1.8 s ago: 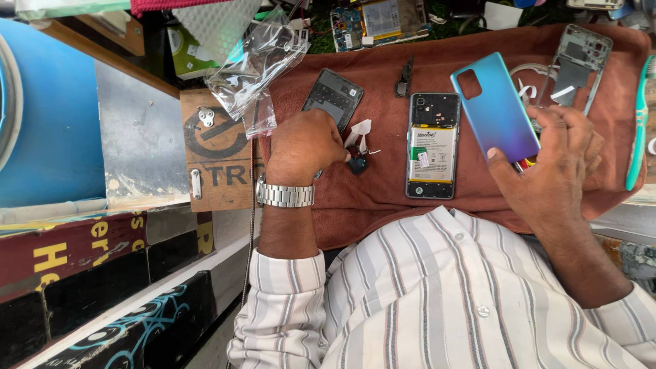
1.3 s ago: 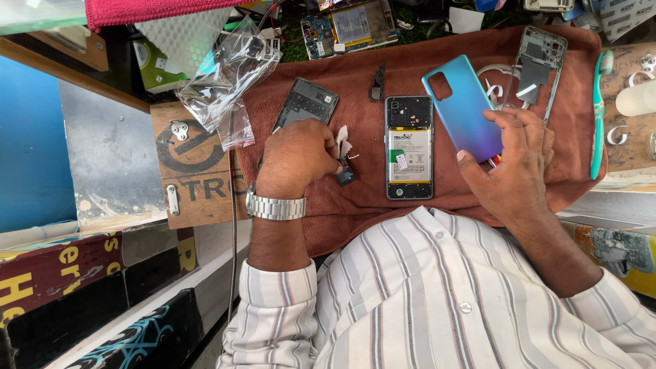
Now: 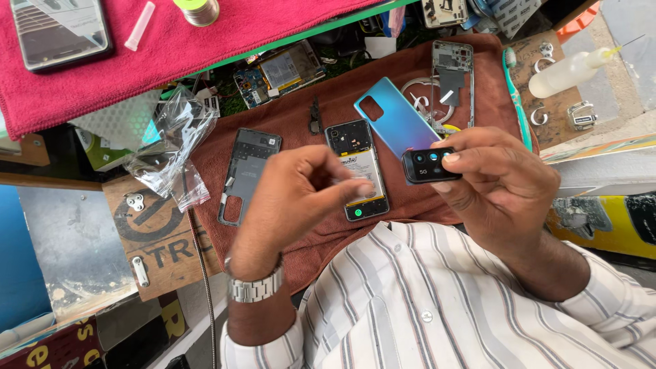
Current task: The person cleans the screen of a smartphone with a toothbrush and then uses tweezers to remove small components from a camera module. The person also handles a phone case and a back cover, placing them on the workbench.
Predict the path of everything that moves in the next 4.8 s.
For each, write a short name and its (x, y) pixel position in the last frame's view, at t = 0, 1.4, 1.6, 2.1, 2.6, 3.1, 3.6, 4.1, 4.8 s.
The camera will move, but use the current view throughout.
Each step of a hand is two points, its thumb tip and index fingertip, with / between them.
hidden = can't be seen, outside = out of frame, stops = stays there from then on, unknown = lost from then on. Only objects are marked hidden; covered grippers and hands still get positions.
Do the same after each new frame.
black camera lens cover: (432, 165) (411, 168) (413, 162) (434, 168) (427, 178) (421, 158) (417, 164) (416, 165) (404, 164)
left hand: (363, 189)/(347, 185) (387, 172)/(393, 168) (402, 175)/(401, 171) (384, 161)/(386, 159) (394, 167)/(394, 160) (397, 176)/(403, 159) (394, 175)/(399, 150) (393, 176)/(401, 152) (390, 170)/(386, 155)
right hand: (444, 180)/(453, 161) (425, 180)/(439, 152) (416, 188)/(426, 149) (478, 146)/(425, 160) (465, 154)/(418, 173) (414, 186)/(461, 139) (407, 193)/(462, 149) (403, 195)/(458, 151) (401, 197)/(442, 142)

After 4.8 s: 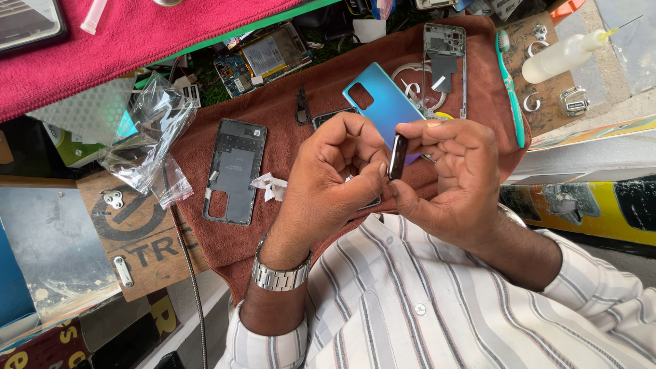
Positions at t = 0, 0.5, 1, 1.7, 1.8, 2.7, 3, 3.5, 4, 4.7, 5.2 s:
black camera lens cover: (398, 157) (401, 154) (399, 156) (401, 158) (400, 157) (403, 146) (410, 150) (408, 147) (409, 146) (408, 152) (403, 144)
left hand: (383, 163)/(379, 146) (380, 171)/(375, 131) (382, 166)/(348, 153) (380, 177)/(351, 155) (382, 170)/(354, 152) (392, 169)/(403, 120) (405, 177)/(415, 127) (401, 170)/(410, 122) (403, 172)/(403, 142) (392, 167)/(395, 166) (398, 158)/(401, 114)
right hand: (395, 190)/(437, 132) (391, 183)/(435, 132) (389, 188)/(435, 134) (388, 188)/(439, 139) (392, 187)/(429, 149) (428, 144)/(425, 129) (427, 144)/(429, 139) (427, 144)/(431, 138) (426, 146)/(431, 138) (436, 165)/(444, 148) (421, 160)/(439, 141)

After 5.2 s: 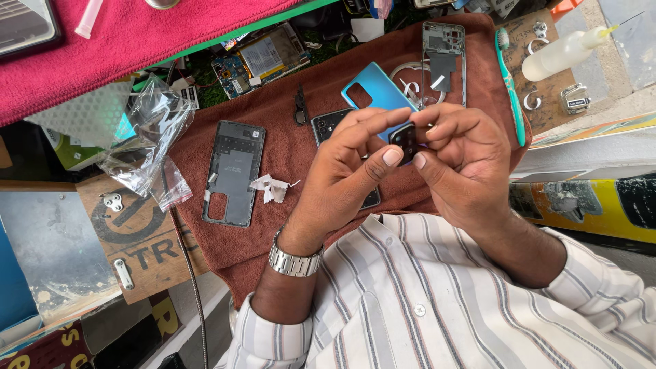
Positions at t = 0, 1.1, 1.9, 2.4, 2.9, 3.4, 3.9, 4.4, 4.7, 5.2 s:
black camera lens cover: (403, 142) (384, 150) (372, 140) (364, 133) (355, 146) (379, 179) (381, 189) (393, 196) (384, 185) (382, 169)
left hand: (397, 157)/(400, 113) (388, 164)/(397, 128) (363, 164)/(372, 144) (381, 147)/(372, 112) (325, 147)/(365, 118) (359, 202)/(372, 156) (366, 209)/(376, 168) (379, 214)/(387, 174) (367, 209)/(375, 166) (386, 172)/(360, 157)
right hand: (420, 159)/(439, 139) (416, 144)/(411, 141) (395, 171)/(386, 167) (409, 151)/(404, 133) (412, 182)/(410, 164) (425, 181)/(403, 185) (422, 196)/(406, 196) (420, 197)/(408, 194) (432, 187)/(406, 185) (407, 166)/(388, 181)

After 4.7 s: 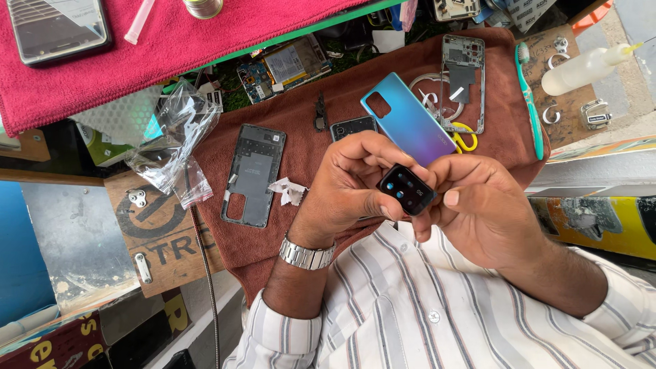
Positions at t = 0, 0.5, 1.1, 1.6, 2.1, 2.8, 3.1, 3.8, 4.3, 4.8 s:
black camera lens cover: (406, 190) (404, 174) (412, 162) (412, 161) (411, 163) (324, 125) (346, 138) (366, 153) (371, 151) (390, 144)
red tweezers: hidden hidden hidden hidden hidden (447, 160) (454, 159) (503, 181) (523, 208) (473, 226)
left hand: (391, 212)/(400, 171) (409, 177)/(383, 161) (395, 160)/(410, 136) (399, 178)/(416, 141) (398, 177)/(411, 141) (307, 133)/(312, 99) (326, 146)/(342, 106) (342, 162)/(371, 125) (351, 162)/(374, 123) (379, 146)/(386, 113)
right hand: (453, 193)/(427, 190) (427, 172)/(408, 185) (435, 163)/(429, 150) (439, 163)/(439, 153) (441, 165)/(439, 150) (456, 168)/(468, 159) (459, 171)/(463, 154) (530, 147)/(528, 114) (486, 200)/(466, 193) (435, 197)/(458, 184)

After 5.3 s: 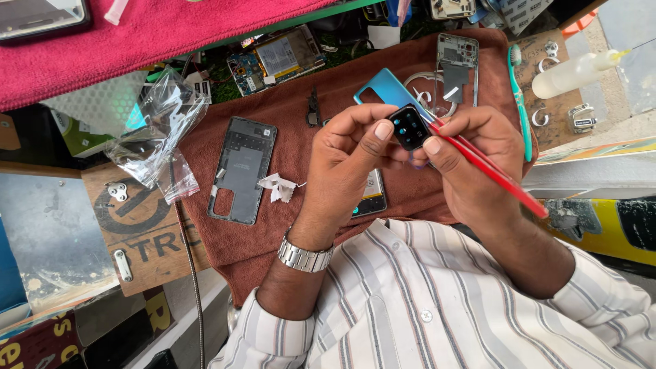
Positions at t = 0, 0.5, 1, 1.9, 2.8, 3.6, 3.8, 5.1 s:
black camera lens cover: (409, 127) (406, 133) (402, 155) (402, 167) stops
red tweezers: (482, 164) (452, 195) (482, 209) (476, 215) (473, 213) (468, 220) (467, 225) (469, 216)
left hand: (383, 126)/(394, 114) (395, 132)/(399, 106) (393, 172)/(403, 134) (400, 189)/(404, 151) (398, 185)/(401, 148) stops
right hand: (433, 143)/(445, 136) (421, 157)/(432, 153) (439, 187)/(449, 167) (429, 192)/(436, 182) (434, 192)/(451, 185) (429, 197)/(450, 189) (426, 199)/(447, 193) (439, 196)/(456, 183)

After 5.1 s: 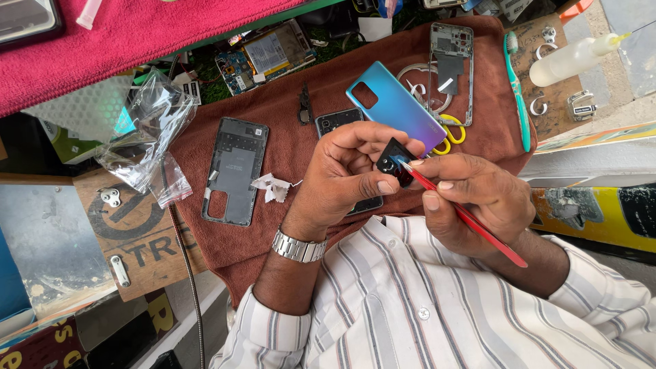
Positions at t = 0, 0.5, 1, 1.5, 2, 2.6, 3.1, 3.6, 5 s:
black camera lens cover: (396, 162) (394, 161) (397, 157) (397, 157) (398, 155) (414, 144) (404, 148) (404, 156) (407, 157)
red tweezers: (463, 213) (460, 213) (465, 215) (465, 209) (467, 203) (487, 168) (483, 162) (480, 156) (485, 157)
left hand: (392, 186)/(396, 142) (393, 183)/(393, 141) (396, 182)/(397, 140) (395, 181)/(397, 140) (398, 179)/(397, 137) (424, 170)/(411, 130) (424, 171)/(405, 131) (427, 174)/(411, 149) (428, 176)/(406, 152)
right hand: (432, 194)/(449, 180) (421, 189)/(439, 180) (426, 194)/(443, 185) (429, 190)/(443, 179) (426, 181)/(440, 174) (465, 159)/(469, 153) (465, 155)/(469, 152) stops

